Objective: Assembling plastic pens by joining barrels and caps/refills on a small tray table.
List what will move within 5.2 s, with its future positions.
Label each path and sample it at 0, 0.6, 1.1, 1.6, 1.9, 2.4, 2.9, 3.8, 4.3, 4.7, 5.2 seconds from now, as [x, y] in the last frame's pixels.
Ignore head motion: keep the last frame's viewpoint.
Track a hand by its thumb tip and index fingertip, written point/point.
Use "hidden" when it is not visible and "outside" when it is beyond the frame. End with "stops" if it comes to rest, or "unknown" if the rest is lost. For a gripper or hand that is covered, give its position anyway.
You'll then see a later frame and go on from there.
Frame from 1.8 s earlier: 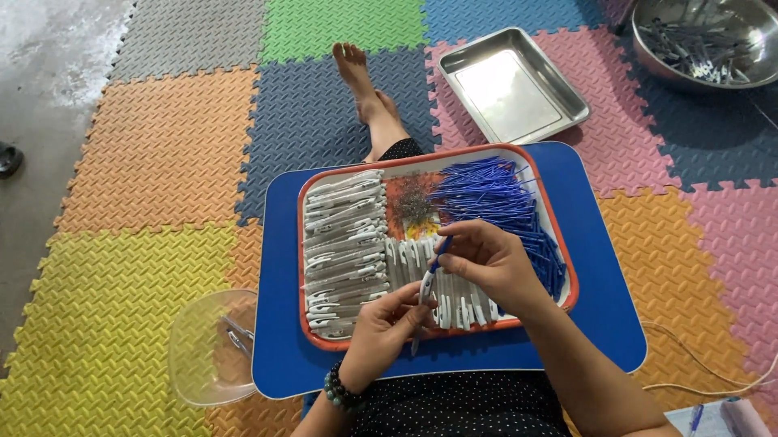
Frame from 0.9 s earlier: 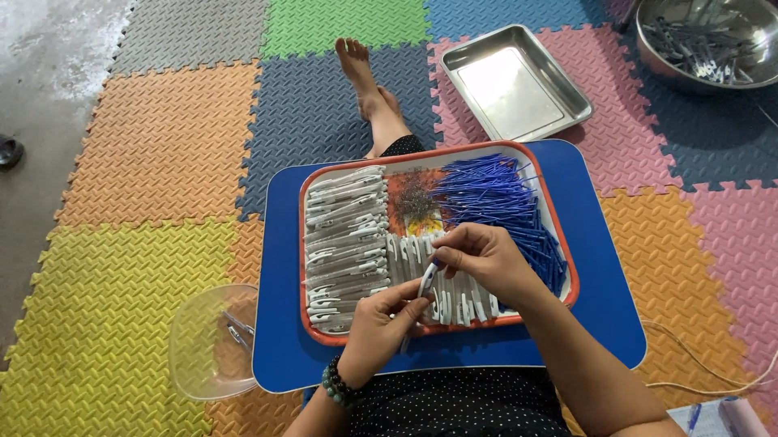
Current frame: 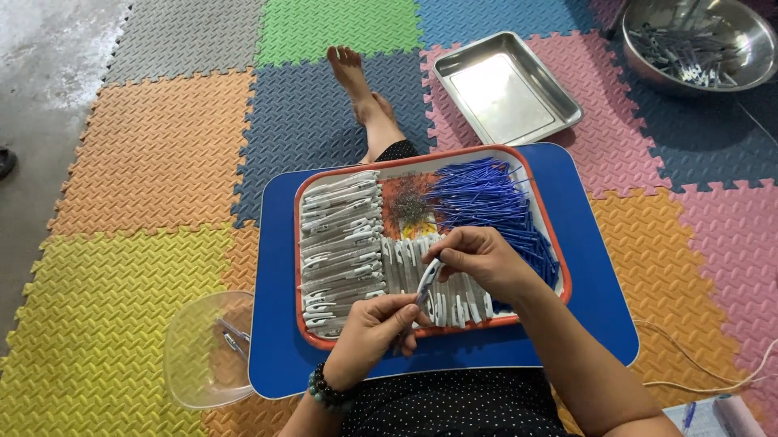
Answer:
white and clear pen barrel: [423, 291] [425, 293] [323, 282] [222, 333] [230, 337] [230, 337] [230, 337] [230, 337] [230, 337] [230, 337] hidden
white and clear pen barrel: hidden hidden hidden hidden hidden hidden [378, 262] [390, 235] [393, 231] [404, 234] [413, 250]
left hand: [413, 312]/[424, 300] [415, 314]/[425, 304] [328, 286]/[333, 269] [219, 325]/[207, 317] [367, 264]/[365, 245] [397, 253]/[389, 240] [379, 266]/[376, 239] [403, 250]/[398, 231] [418, 252]/[403, 228] [409, 247]/[401, 222] [404, 260]/[418, 248]
right hand: [442, 257]/[438, 258] [441, 260]/[436, 261] [455, 218]/[448, 202] [419, 228]/[425, 219] [419, 232]/[421, 221] [420, 229]/[423, 224] [435, 219]/[420, 209] [430, 225]/[417, 213] [428, 238]/[412, 223] [426, 246]/[411, 225] [427, 228]/[427, 214]

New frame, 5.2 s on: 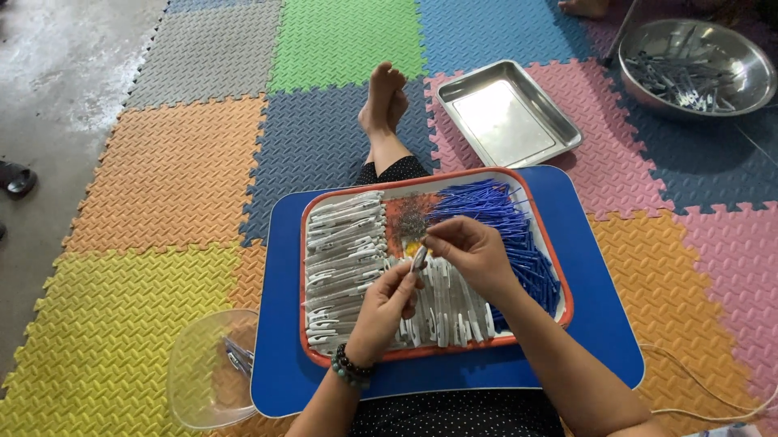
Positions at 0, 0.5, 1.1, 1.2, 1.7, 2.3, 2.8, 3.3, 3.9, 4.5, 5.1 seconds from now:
white and clear pen barrel: [417, 265] [415, 275] [375, 290] [383, 288] [406, 297] [427, 304] [409, 297] [427, 308] [430, 301] stops
thin blue ink refill: hidden hidden hidden hidden [506, 230] [467, 264] hidden hidden hidden hidden hidden
blue pen plunger: hidden hidden hidden hidden hidden hidden hidden [486, 261] [447, 269] stops
left hand: [408, 275]/[422, 263] [409, 292]/[418, 275] [373, 298]/[386, 279] [382, 300]/[390, 282] [402, 314]/[404, 290] [423, 321]/[431, 300] [405, 314]/[413, 292] [425, 322]/[432, 298] [426, 320]/[433, 301] [419, 317]/[427, 302] [415, 322]/[423, 306]
right hand: [430, 244]/[431, 230] [430, 261]/[431, 251] [529, 232]/[526, 221] [527, 237]/[525, 225] [508, 230]/[509, 222] [498, 242]/[507, 231] [502, 262]/[497, 245] [485, 279]/[480, 246] [453, 266]/[449, 252] [449, 272]/[448, 271] [451, 276]/[450, 277]

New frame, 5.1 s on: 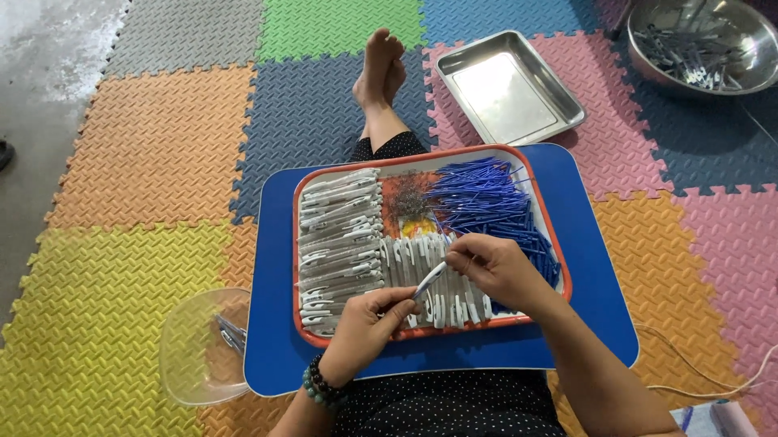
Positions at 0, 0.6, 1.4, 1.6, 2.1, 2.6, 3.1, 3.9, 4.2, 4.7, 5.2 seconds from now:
white and clear pen barrel: [424, 285] [425, 288] [325, 293] [221, 288] [235, 331] stops
white and clear pen barrel: hidden hidden hidden hidden hidden [396, 276] [432, 293] [421, 278] [397, 284] [411, 304] [417, 308]
left hand: [412, 309]/[420, 293] [413, 315]/[420, 298] [341, 295]/[346, 276] [228, 312]/[221, 300] [328, 286]/[323, 270] [421, 278]/[407, 258] [423, 290]/[421, 288] [422, 302]/[424, 285] [401, 294]/[396, 267] [410, 306]/[396, 240] [416, 309]/[405, 250]
right hand: [449, 262]/[448, 263] [447, 261]/[453, 268] [454, 227]/[451, 234] [457, 210]/[461, 205] [427, 228]/[424, 221] [436, 220]/[431, 209] [481, 239]/[481, 224] [451, 260]/[440, 253] [454, 231]/[440, 230] [449, 232]/[438, 233] [430, 247]/[427, 237]

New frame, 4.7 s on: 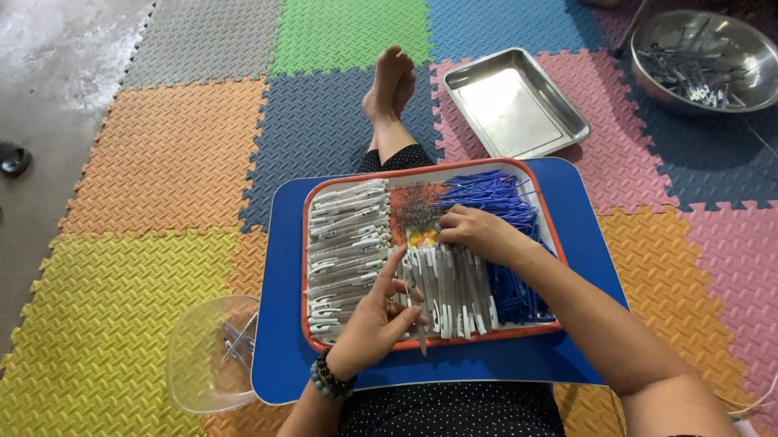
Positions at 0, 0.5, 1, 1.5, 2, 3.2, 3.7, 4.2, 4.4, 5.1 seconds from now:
white and clear pen barrel: [416, 310] [422, 313] [427, 309] [421, 289] [420, 306] [433, 290] stops
thin blue ink refill: hidden [438, 234] [445, 233] [424, 267] hidden hidden hidden hidden hidden hidden
blue pen plunger: hidden hidden hidden hidden hidden [453, 254] [456, 259] [457, 262] [457, 261] [449, 273]
left hand: [415, 311]/[402, 245] [420, 314]/[410, 255] [429, 322]/[423, 276] [418, 316]/[418, 267] [419, 308]/[403, 250] [426, 314]/[432, 294] [421, 314]/[428, 297] stops
right hand: [454, 239]/[444, 240] [436, 253]/[432, 243] [441, 253]/[456, 187] [481, 238]/[476, 222] [499, 263]/[497, 239] [462, 255]/[461, 238] [467, 258]/[467, 249] [469, 257]/[469, 248] [470, 257]/[470, 249] [457, 278]/[451, 267]

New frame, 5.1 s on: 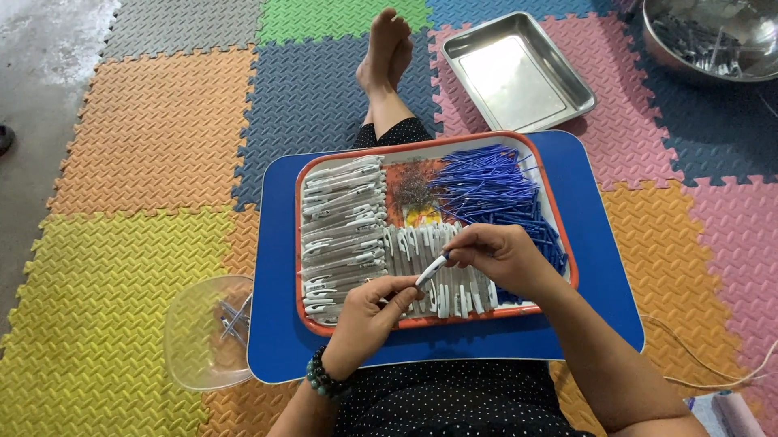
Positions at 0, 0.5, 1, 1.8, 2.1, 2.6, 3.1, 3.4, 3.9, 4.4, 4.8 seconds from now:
white and clear pen barrel: [428, 273] [425, 282] [423, 280] [422, 275] [271, 262] [224, 304] [230, 301] stops
left hand: [415, 298]/[423, 285] [411, 301]/[421, 293] [415, 303]/[422, 290] [414, 300]/[420, 287] [275, 282]/[274, 268] [250, 286]/[238, 275] [402, 314]/[404, 289] [425, 287]/[438, 280] [437, 309]/[442, 309] [428, 280]/[427, 265] [430, 283]/[429, 271]
right hand: [455, 260]/[448, 249] [454, 266]/[444, 256] [446, 254]/[447, 261] [444, 245]/[452, 261] [460, 196]/[463, 191] [434, 189]/[430, 186] [430, 202]/[427, 195] [434, 206]/[433, 197] [472, 209]/[471, 196] [446, 265]/[450, 252] [441, 271]/[443, 260]

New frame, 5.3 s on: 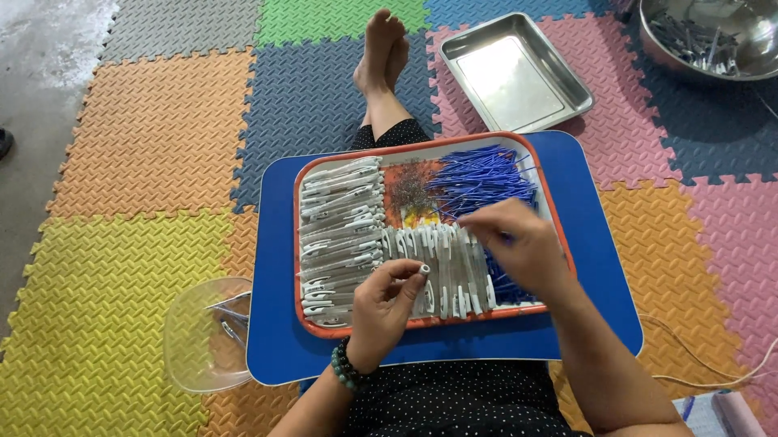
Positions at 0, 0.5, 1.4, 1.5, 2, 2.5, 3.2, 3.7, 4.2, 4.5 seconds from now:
white and clear pen barrel: [422, 272] [398, 288] [430, 286] [429, 284] [400, 264] [426, 276] [422, 275] [419, 265] stops
blue pen plunger: hidden hidden hidden hidden hidden [446, 237] [438, 251] [444, 240] [442, 248] hidden
left hand: [424, 281]/[422, 267] [396, 272]/[399, 249] [428, 298]/[436, 269] [429, 295]/[434, 264] [404, 287]/[403, 242] [424, 296]/[430, 266] [421, 296]/[425, 275] [404, 293]/[413, 274] stops
right hand: [472, 233]/[464, 221] [489, 225]/[491, 219] [474, 236]/[465, 228] [464, 252]/[448, 243] [490, 229]/[493, 214] [449, 245]/[444, 217] [445, 246]/[439, 236] [453, 234]/[443, 231] [446, 250]/[438, 243] [442, 245]/[442, 249]

